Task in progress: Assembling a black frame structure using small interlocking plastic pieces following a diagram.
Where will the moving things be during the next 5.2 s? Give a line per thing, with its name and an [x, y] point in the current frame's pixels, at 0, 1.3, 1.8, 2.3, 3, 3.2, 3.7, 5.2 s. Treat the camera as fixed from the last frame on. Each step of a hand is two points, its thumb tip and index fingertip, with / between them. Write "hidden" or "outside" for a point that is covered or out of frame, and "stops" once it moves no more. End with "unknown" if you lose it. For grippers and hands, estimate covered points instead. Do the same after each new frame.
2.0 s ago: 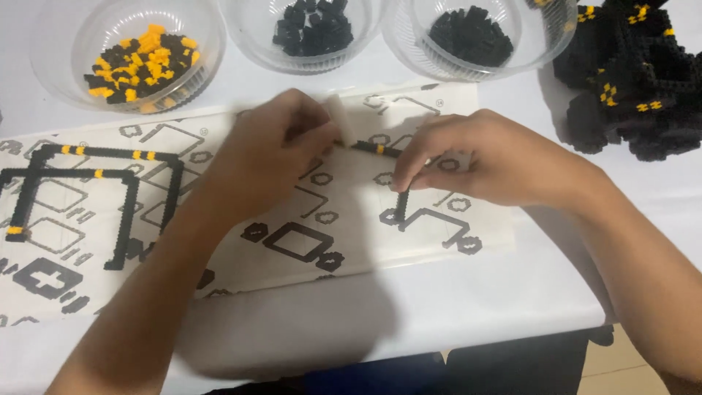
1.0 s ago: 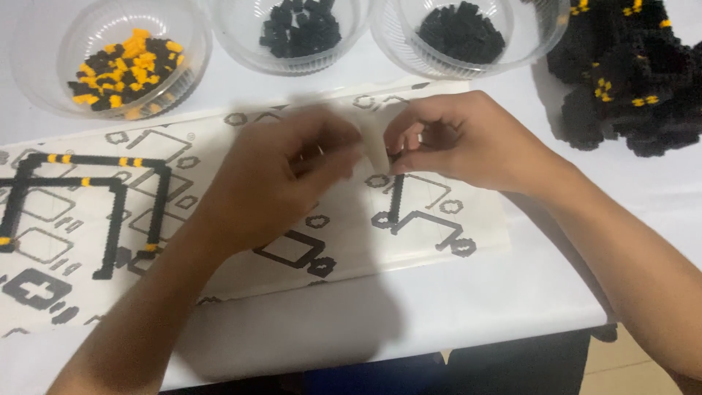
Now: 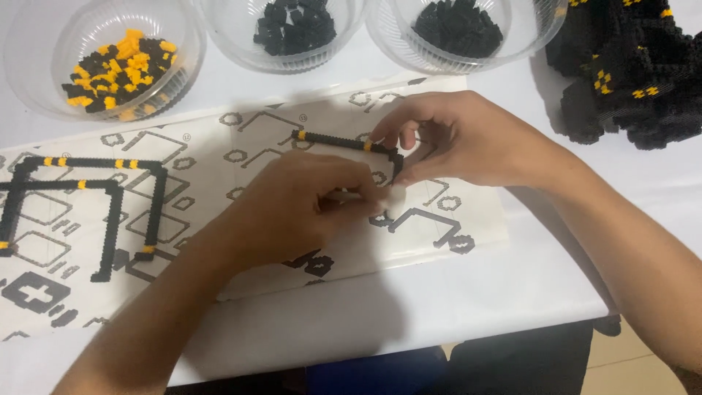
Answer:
small white plastic mallet: [389, 200] [389, 200] [390, 193] [396, 172] [393, 185] [388, 204] [393, 204] [349, 183]
left hand: [382, 207]/[370, 216] [374, 203]/[375, 213] [373, 199]/[370, 209] [384, 183]/[398, 175] [382, 195]/[400, 183] [369, 207]/[367, 222] [386, 209]/[378, 222] [339, 188]/[331, 186]
right hand: [398, 186]/[378, 145] [397, 187]/[379, 148] [402, 173]/[381, 152] [406, 160]/[383, 149] [404, 160]/[380, 150] [405, 160]/[380, 150] [403, 160]/[381, 151] [403, 157]/[415, 164]

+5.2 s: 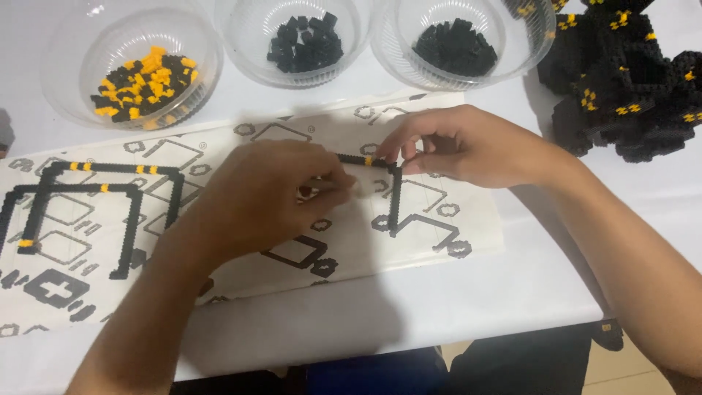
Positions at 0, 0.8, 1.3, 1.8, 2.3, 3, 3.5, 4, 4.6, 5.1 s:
small white plastic mallet: [353, 189] [356, 205] stops
L-shaped black and yellow brick frame: [378, 163] [373, 156] [362, 154] stops
left hand: [344, 193]/[336, 191] [343, 163]/[339, 155] [341, 159]/[345, 137] [336, 150]/[328, 136] [335, 148]/[334, 115] [339, 148]/[336, 135] [338, 146]/[336, 132] [319, 130]/[318, 116] [321, 128]/[323, 120] [326, 135]/[332, 123]
right hand: [403, 165]/[414, 171] [379, 163]/[377, 158] [288, 98]/[266, 83] [189, 48]/[183, 58] [187, 55]/[187, 58] [155, 44]/[157, 61] [164, 19]/[167, 57] [171, 9]/[184, 45] [162, 34]/[157, 46] [129, 28]/[138, 46]

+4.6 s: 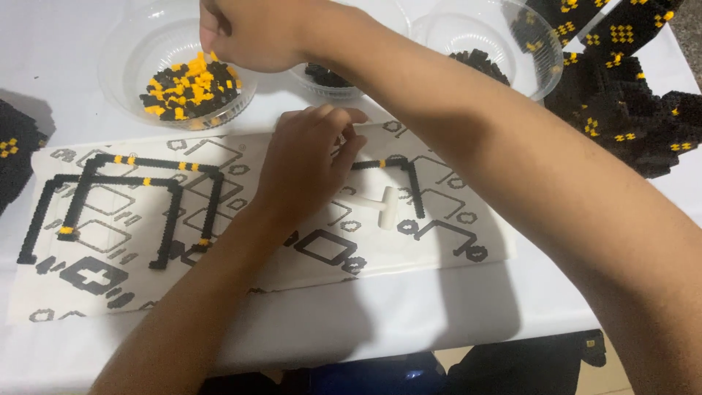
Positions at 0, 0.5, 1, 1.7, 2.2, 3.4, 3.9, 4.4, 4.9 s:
L-shaped black and yellow brick frame: [393, 162] [393, 162] [399, 159] [413, 158] [417, 159] [472, 174] stops
small yellow brick: hidden [207, 54] [425, 137] [426, 164] [430, 172] [406, 189] [405, 180] [411, 185] [412, 188]
left hand: [360, 135]/[360, 128] [364, 141]/[369, 131] [422, 227]/[428, 200] [422, 175]/[429, 139] [425, 172]/[428, 171] [396, 194]/[409, 185] [398, 174]/[409, 164] [402, 183]/[411, 179] [401, 181]/[403, 187]
right hand: [222, 41]/[214, 51] [206, 35]/[206, 51] [428, 149]/[423, 140] [430, 169]/[448, 156] [434, 177]/[419, 140] [423, 204]/[436, 186] [425, 199]/[447, 185] [425, 198]/[435, 188] [427, 199]/[432, 184]

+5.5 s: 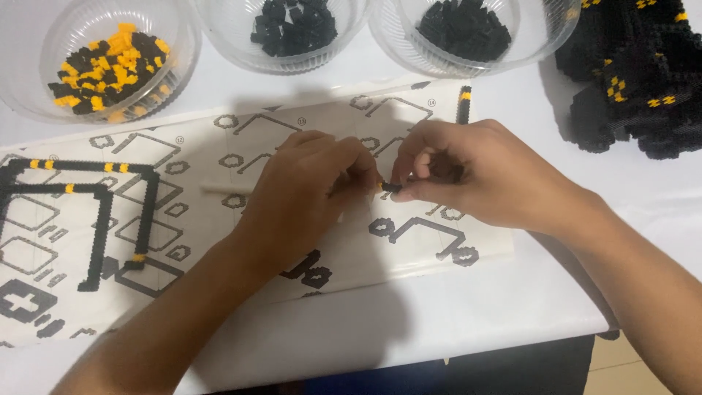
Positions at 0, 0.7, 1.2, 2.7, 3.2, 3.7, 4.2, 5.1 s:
small white plastic mallet: [225, 190] [225, 190] [225, 190] [360, 172] [380, 173] [387, 165] [395, 164] [389, 151]
left hand: [366, 179]/[365, 185] [364, 183]/[368, 187] [363, 181]/[365, 191] [334, 185]/[348, 177] [337, 180]/[351, 172] [344, 175]/[358, 162] [344, 173]/[361, 159] [342, 166]/[353, 154]

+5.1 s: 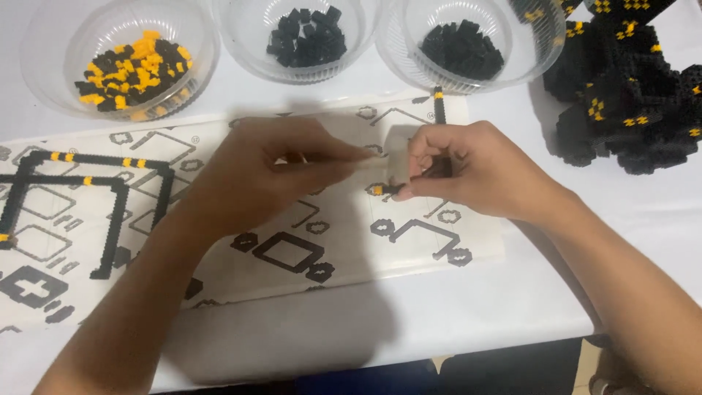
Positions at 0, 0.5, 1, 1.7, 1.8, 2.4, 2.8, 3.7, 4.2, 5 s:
small white plastic mallet: [393, 157] [387, 188] [392, 169] [399, 169] [390, 176] [370, 106] [363, 97] [353, 96] [379, 129] [408, 150]
L-shaped black and yellow brick frame: [443, 166] [444, 166] [444, 165] [446, 166] [447, 166] [452, 165] [412, 175] [409, 164] [411, 164] [417, 163]
small yellow brick: [377, 190] [376, 193] [377, 191] [377, 191] [378, 191] [385, 195] [398, 251] [413, 238] stops
left hand: [352, 166]/[362, 156] [356, 186]/[368, 179] [360, 174]/[372, 163] [364, 175]/[378, 159] [353, 180]/[372, 163] [333, 125]/[343, 108] [329, 118]/[334, 99] [324, 125]/[335, 127] [345, 148]/[352, 149] [373, 163]/[373, 166]
right hand: [399, 198]/[421, 183] [400, 195]/[410, 184] [398, 199]/[402, 182] [399, 201]/[403, 163] [399, 203]/[399, 159] [429, 207]/[428, 176] [427, 218]/[402, 213] [429, 180]/[415, 147] [432, 203]/[409, 142] [434, 199]/[413, 145]

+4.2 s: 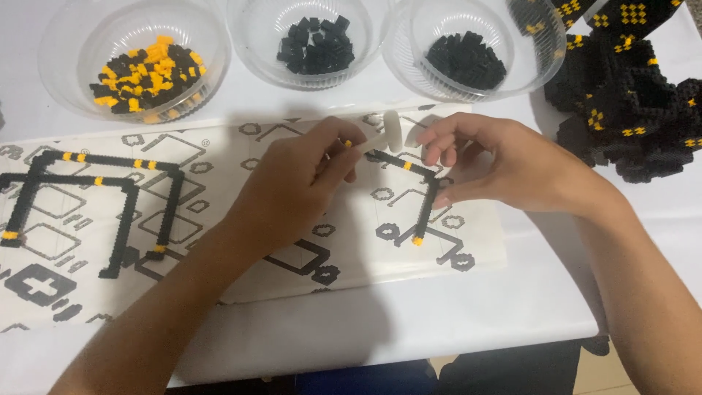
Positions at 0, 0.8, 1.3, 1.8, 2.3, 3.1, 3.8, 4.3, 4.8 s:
small white plastic mallet: [387, 134] [415, 154] [405, 147] [346, 204] [335, 204] stops
L-shaped black and yellow brick frame: [416, 169] [422, 168] [417, 164] [416, 159] [405, 154] [427, 115] [428, 120] [433, 125] [432, 133]
small yellow brick: [417, 240] [418, 237] [420, 234] [419, 230] [424, 224] [449, 198] [443, 216] [455, 213] [448, 213]
left hand: [353, 153]/[360, 153] [380, 167]/[379, 170] [362, 162]/[364, 161] [326, 173]/[292, 181] [327, 150]/[340, 130] [333, 117]/[327, 97] [332, 114]/[325, 92] [345, 125]/[340, 109] [349, 129]/[347, 115]
right hand: [436, 207]/[415, 147] [438, 203]/[418, 151] [437, 201]/[412, 148] [437, 197]/[414, 145] [435, 186]/[417, 151] [460, 120]/[442, 118] [462, 129]/[429, 143] [448, 127]/[429, 149] [438, 134]/[421, 153]

